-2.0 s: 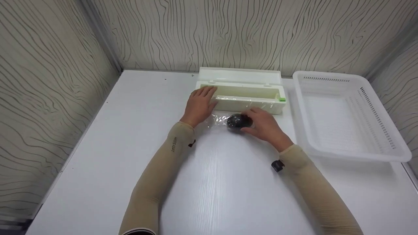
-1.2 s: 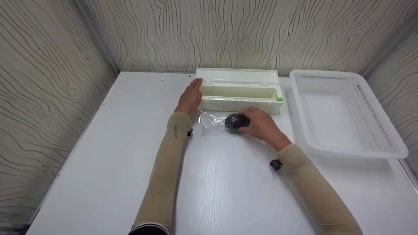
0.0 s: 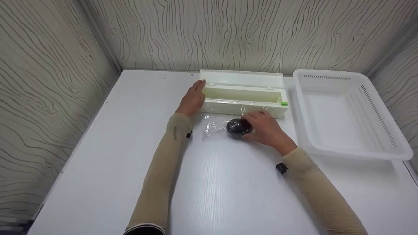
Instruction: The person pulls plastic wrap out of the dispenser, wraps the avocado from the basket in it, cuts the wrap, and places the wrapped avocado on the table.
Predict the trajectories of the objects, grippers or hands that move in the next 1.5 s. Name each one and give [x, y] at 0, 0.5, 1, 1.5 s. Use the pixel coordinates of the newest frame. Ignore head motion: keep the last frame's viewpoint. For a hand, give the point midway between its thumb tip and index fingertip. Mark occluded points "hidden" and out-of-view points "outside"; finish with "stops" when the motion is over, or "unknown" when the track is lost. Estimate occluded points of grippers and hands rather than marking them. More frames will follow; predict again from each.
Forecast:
right hand: [247, 135] [248, 136] [263, 114] [284, 110]

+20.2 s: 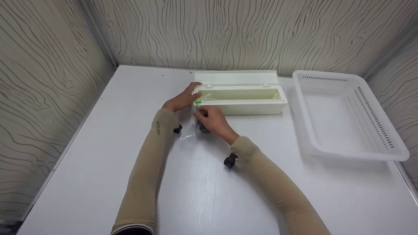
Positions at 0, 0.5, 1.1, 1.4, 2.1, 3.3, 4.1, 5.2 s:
sheet of clear plastic wrap: [193, 124] [200, 127] [202, 126] [203, 127] [204, 126] [212, 132] [218, 136] [212, 135]
right hand: [201, 119] [202, 115] [204, 114] [204, 116] [205, 119] [204, 120] [209, 131] [203, 119]

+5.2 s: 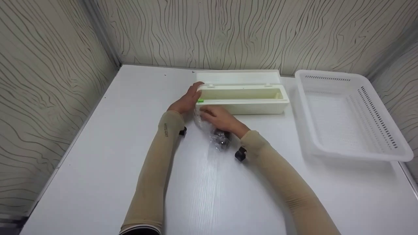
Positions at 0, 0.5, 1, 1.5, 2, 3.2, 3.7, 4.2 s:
right hand: [205, 118] [201, 119] [203, 118] [198, 121] [210, 118] [218, 120] [216, 114] [215, 120]

